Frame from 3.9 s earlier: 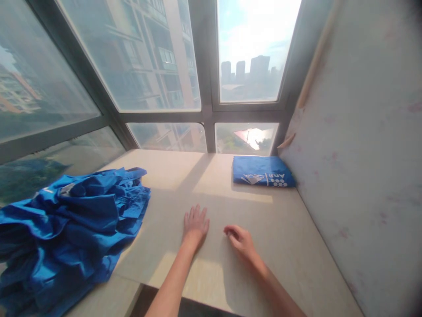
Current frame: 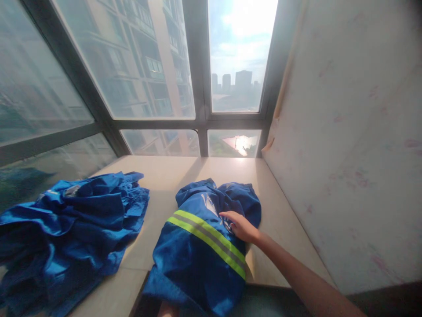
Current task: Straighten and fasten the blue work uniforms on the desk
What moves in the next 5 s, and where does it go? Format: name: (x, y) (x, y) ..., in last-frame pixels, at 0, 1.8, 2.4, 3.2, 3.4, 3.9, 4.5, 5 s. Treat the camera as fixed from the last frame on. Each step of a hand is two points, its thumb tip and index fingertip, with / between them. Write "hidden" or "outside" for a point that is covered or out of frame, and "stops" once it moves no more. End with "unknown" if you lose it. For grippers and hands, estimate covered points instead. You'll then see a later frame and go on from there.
blue work jacket with reflective stripes: (206, 238) (209, 230) (217, 201) (221, 202) (219, 203) (216, 202) (214, 205) (211, 205)
right hand: (233, 224)/(220, 217) (253, 269)/(257, 244) (275, 169)/(274, 163) (263, 227)/(255, 214) (265, 215)/(259, 211) (234, 195)/(227, 192) (246, 213)/(238, 212) (230, 229)/(229, 220)

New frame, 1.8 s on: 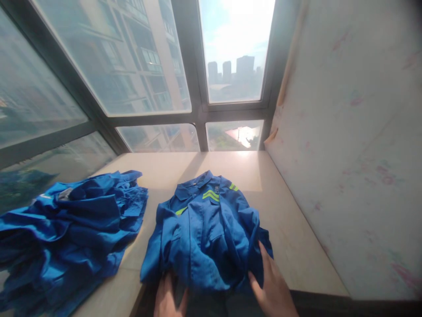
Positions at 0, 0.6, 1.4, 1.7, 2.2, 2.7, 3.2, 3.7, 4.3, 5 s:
blue work jacket with reflective stripes: (208, 231) (214, 201) (221, 201) (218, 202) (214, 201) (213, 203) (210, 204) (211, 205) (211, 206) (215, 223)
left hand: (182, 284)/(174, 273) (135, 196)/(138, 194) (202, 229)/(207, 217) (192, 223)/(195, 218) (199, 206)/(200, 200) (185, 238)/(197, 227) (212, 260)/(221, 249) (223, 229)/(221, 234) (215, 237)/(219, 249) (221, 235)/(220, 217)
right hand: (255, 270)/(259, 244) (278, 163)/(277, 157) (265, 225)/(257, 211) (268, 213)/(261, 209) (233, 194)/(226, 191) (247, 211)/(239, 210) (230, 229)/(229, 220) (226, 226)/(224, 229) (238, 221)/(237, 225) (257, 257)/(264, 271)

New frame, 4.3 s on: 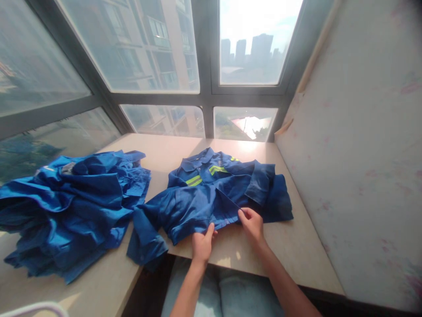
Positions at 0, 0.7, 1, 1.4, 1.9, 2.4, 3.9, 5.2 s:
blue work jacket with reflective stripes: (212, 194) (215, 211) (216, 211) (215, 212) (218, 209) (218, 209) (221, 211) (228, 209)
left hand: (214, 224)/(217, 235) (220, 223)/(221, 206) (215, 224)/(215, 211) (213, 226)/(215, 217) (206, 192)/(204, 183) (202, 193)/(204, 190) (203, 192)/(205, 183) (206, 189)/(209, 185)
right hand: (239, 211)/(237, 214) (254, 248)/(260, 261) (259, 224)/(254, 216) (205, 189)/(207, 187) (211, 183)/(211, 186) (211, 182)/(212, 183) (213, 170)/(212, 171) (218, 167)/(220, 169)

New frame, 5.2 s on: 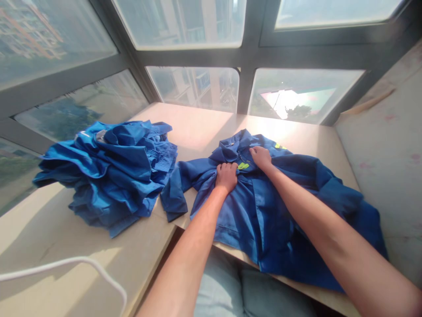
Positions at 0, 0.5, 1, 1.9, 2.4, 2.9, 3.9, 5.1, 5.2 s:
blue work jacket with reflective stripes: (257, 198) (261, 198) (262, 197) (257, 199) (253, 200) (256, 201) (264, 206) (261, 200) (260, 199)
left hand: (235, 173)/(237, 169) (236, 174)/(238, 168) (238, 173)/(242, 166) (244, 151)/(244, 153) (248, 153)/(248, 155) (255, 189)/(257, 188) (262, 177)/(262, 178) (261, 257)/(273, 261) (248, 258)/(260, 260)
right hand: (251, 149)/(251, 151) (261, 155)/(261, 155) (262, 155)/(261, 155) (254, 150)/(257, 151) (252, 142)/(253, 143) (281, 119)/(280, 122) (277, 194)/(273, 189) (291, 142)/(289, 145) (293, 142)/(291, 144)

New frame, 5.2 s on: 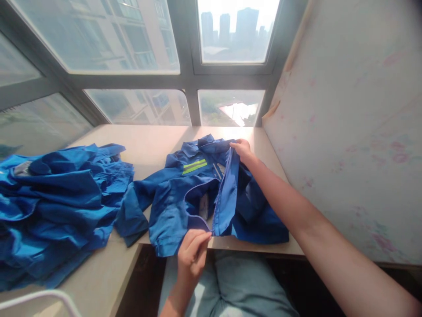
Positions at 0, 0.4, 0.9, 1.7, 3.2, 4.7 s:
left hand: (207, 242)/(215, 239) (211, 242)/(217, 239) (215, 241)/(218, 238) (213, 247)/(217, 240) (217, 249)/(217, 253) (222, 247)/(225, 246)
right hand: (230, 143)/(230, 146) (223, 200)/(208, 198) (226, 241)/(219, 241) (221, 245)/(216, 242) (225, 250)/(222, 252) (234, 244)/(225, 242)

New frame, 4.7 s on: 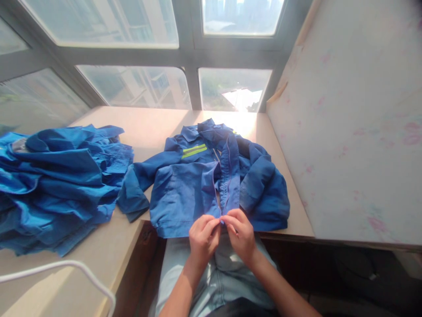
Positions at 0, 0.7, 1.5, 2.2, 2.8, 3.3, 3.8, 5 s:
blue work jacket with reflective stripes: (216, 179) (216, 178) (216, 178) (218, 177) (212, 172) (208, 180) (196, 174) outside
left hand: (218, 225)/(221, 224) (217, 224)/(220, 222) (214, 220)/(219, 218) (221, 218)/(225, 215) (103, 185)/(98, 186) (157, 187)/(151, 182) (204, 182)/(190, 169) (56, 158)/outside
right hand: (230, 222)/(221, 220) (227, 223)/(220, 221) (224, 221)/(221, 217) (227, 220)/(224, 220) (306, 160)/(299, 161) (252, 160)/(259, 152) (200, 165)/(196, 166) (232, 173)/(228, 172)

